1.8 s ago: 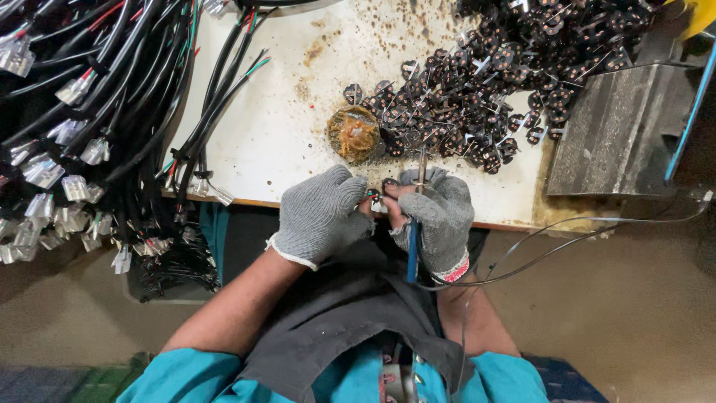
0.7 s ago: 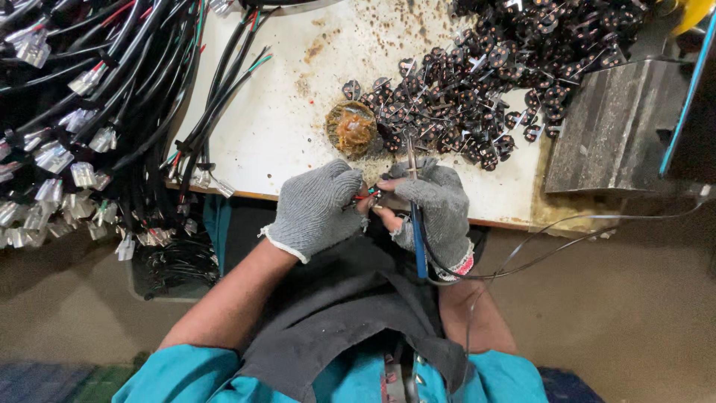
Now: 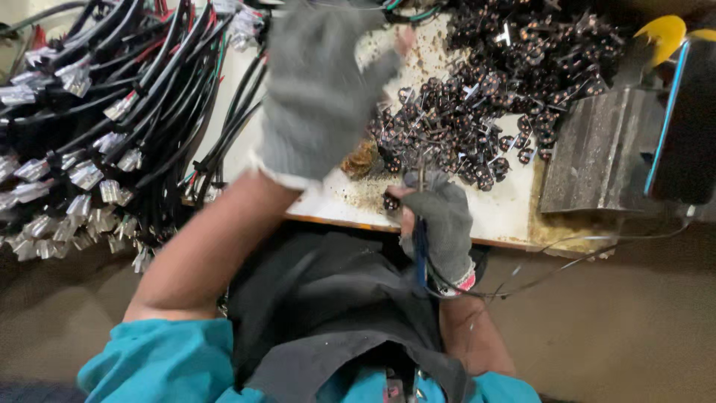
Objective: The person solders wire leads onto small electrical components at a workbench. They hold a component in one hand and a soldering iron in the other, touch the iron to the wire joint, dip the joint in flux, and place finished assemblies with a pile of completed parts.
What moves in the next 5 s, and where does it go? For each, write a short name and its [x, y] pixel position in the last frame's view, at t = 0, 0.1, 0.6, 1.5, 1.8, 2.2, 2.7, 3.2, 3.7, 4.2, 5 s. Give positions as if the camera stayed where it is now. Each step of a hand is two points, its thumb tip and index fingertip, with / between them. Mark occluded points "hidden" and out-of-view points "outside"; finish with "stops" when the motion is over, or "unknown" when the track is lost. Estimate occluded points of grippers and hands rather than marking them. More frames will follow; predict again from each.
blue-handled soldering iron: [421, 229] [415, 249] [407, 221] [457, 262] [431, 262] [420, 275] [436, 253] [425, 230] [421, 229] [423, 229] [439, 207]
black cable with clear connector: [226, 141] [226, 141] [225, 131] [340, 268] [349, 256] [360, 251] [344, 246] [348, 227] [350, 229] [351, 228] [301, 170]
left hand: [398, 111]/[434, 81] [404, 202]/[432, 180] [231, 142]/[219, 126] [332, 284]/[334, 261] [352, 294]/[363, 247] [362, 262]/[359, 244] [366, 260]/[355, 244] [365, 233]/[358, 225] [358, 233]/[356, 221] [362, 238]/[359, 225] [325, 170]/[316, 169]
right hand: [402, 202]/[405, 197] [405, 200]/[406, 185] [388, 206]/[387, 192] [402, 254]/[428, 241] [383, 255]/[401, 242] [389, 267]/[387, 257] [380, 250]/[387, 242] [378, 235]/[399, 216] [373, 229]/[384, 228] [379, 233]/[399, 220] [400, 191]/[412, 189]

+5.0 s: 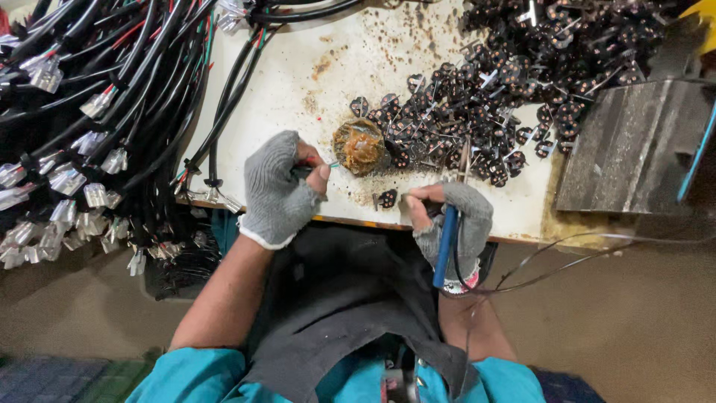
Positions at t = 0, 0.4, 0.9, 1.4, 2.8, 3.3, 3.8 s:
blue-handled soldering iron: [452, 215] [433, 211] [419, 222] [409, 224] [424, 262] stops
black cable with clear connector: [302, 171] [309, 159] [308, 162] [340, 217] [363, 203] stops
left hand: [329, 174]/[318, 173] [334, 156]/[325, 152] [330, 160]/[319, 156] [352, 220]/[349, 214] [369, 212]/[355, 203] stops
right hand: [409, 196]/[423, 195] [404, 197]/[405, 186] [390, 214]/[398, 195] [367, 232]/[392, 209] [400, 250]/[401, 232] [397, 250]/[391, 243] [397, 250]/[395, 239]

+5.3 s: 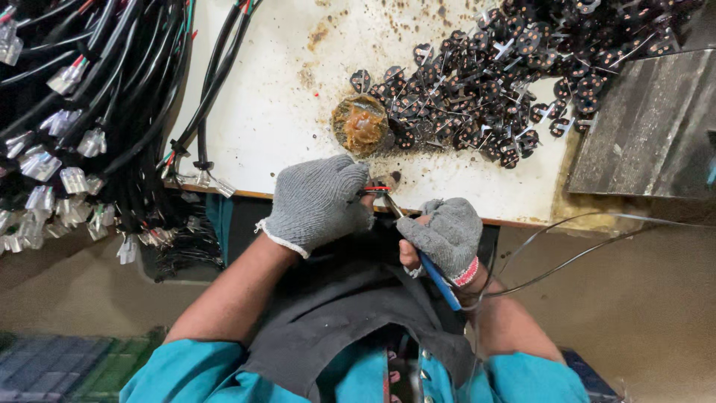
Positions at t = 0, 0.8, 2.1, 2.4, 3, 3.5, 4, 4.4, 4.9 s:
blue-handled soldering iron: [423, 252] [434, 237] [453, 217] [442, 224] [453, 225] [438, 220] stops
black cable with clear connector: [362, 190] [364, 193] [369, 201] [357, 226] [343, 212] [350, 212] stops
small round black component: [378, 188] [380, 189] [392, 194] [367, 204] [354, 169] stops
left hand: [369, 202]/[355, 189] [370, 202]/[357, 190] [375, 213]/[374, 200] [351, 249]/[360, 218] [367, 222]/[363, 216] stops
right hand: [399, 237]/[398, 229] [410, 213]/[414, 199] [401, 209]/[446, 198] [390, 226]/[396, 218] [394, 226]/[407, 217] [384, 218]/[400, 209] [387, 220]/[399, 212] [391, 229]/[421, 205] [384, 223]/[399, 212]

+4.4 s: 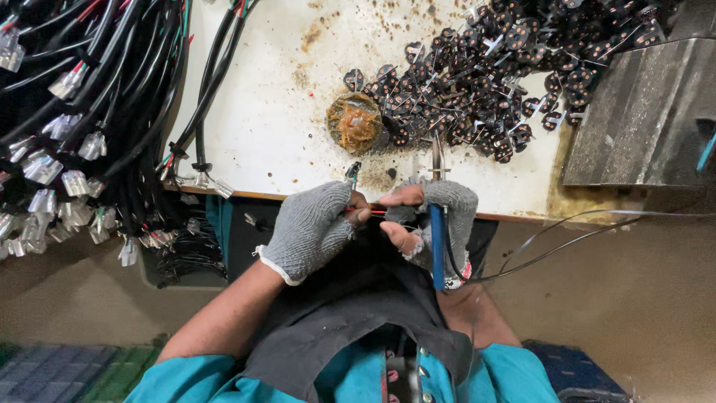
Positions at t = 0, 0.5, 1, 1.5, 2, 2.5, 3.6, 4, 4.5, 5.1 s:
blue-handled soldering iron: [436, 214] [433, 214] [428, 221] [442, 199] [442, 192] [442, 199] [436, 225] [433, 225] [410, 209] [409, 207]
black cable with clear connector: [347, 208] [345, 208] [343, 215] [292, 131] [295, 130] [294, 138] [323, 227] [354, 238] [346, 200] [349, 198]
small round black component: [354, 170] [352, 170] [342, 172] [297, 83] [293, 77] [288, 80] [361, 204] [396, 216] [370, 195] [371, 193]
left hand: [366, 216]/[358, 214] [366, 216]/[360, 212] [371, 224]/[360, 218] [320, 134]/[306, 132] [321, 130]/[309, 128] [321, 135]/[308, 133] [336, 248]/[332, 245] [366, 265]/[360, 251] [357, 202]/[350, 194] [360, 201]/[353, 194]
right hand: [386, 223]/[416, 199] [380, 218]/[394, 207] [380, 218]/[389, 214] [396, 185]/[413, 178] [396, 186]/[432, 171] [396, 188]/[435, 175] [375, 226]/[420, 214] [397, 224]/[401, 210] [372, 209]/[384, 194] [369, 208]/[380, 190]

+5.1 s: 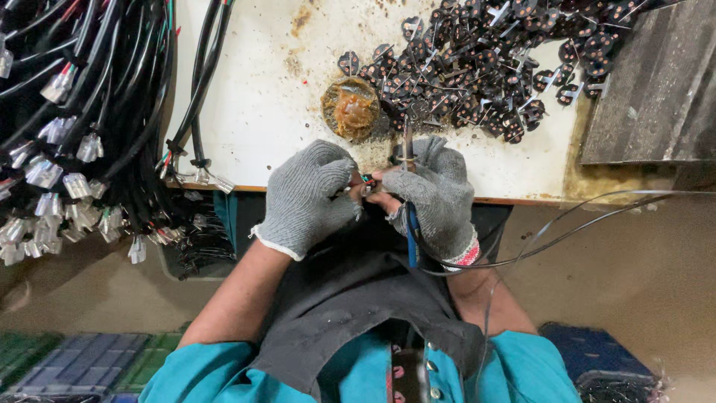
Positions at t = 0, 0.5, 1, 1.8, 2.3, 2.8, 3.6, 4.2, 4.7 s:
blue-handled soldering iron: [409, 196] [424, 238] [416, 236] [409, 235] [420, 237] [414, 237] [425, 226] [436, 202] [439, 202]
right hand: [368, 198]/[378, 180] [388, 231]/[397, 208] [391, 223]/[388, 220] [387, 227]/[381, 215] [396, 224]/[394, 213] [392, 223]/[384, 217] [390, 223]/[404, 206] [408, 179]/[414, 159] [404, 181]/[411, 163]

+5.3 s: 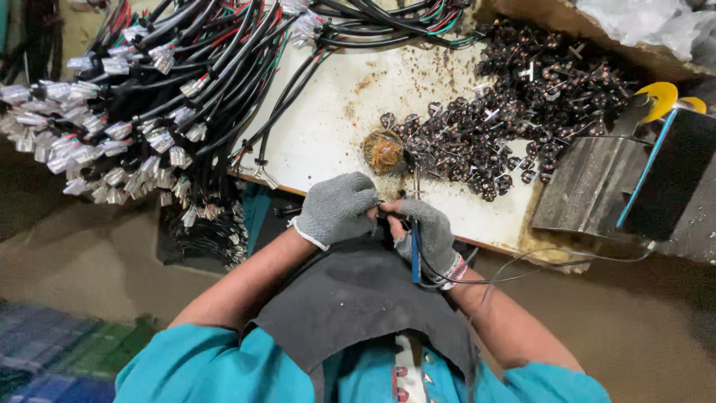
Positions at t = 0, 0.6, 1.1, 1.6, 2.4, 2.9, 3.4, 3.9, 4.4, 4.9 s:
blue-handled soldering iron: [415, 226] [414, 221] [448, 223] [441, 221] [440, 221] [481, 190] [430, 193] [431, 213] [427, 222] [424, 193]
black cable with clear connector: [365, 209] [364, 205] [351, 125] [385, 30] stops
small round black component: hidden hidden hidden hidden hidden [467, 172] [413, 177] [388, 201] stops
left hand: [372, 212]/[369, 202] [367, 213]/[370, 200] [367, 144]/[373, 127] unknown
right hand: [393, 218]/[388, 204] [396, 215]/[394, 203] [417, 207]/[434, 194] [408, 214]/[407, 206] [405, 223]/[415, 203] [462, 175]/[480, 167] [411, 182]/[414, 178] [400, 199]/[415, 197] [398, 218]/[415, 203] [404, 186]/[406, 175]

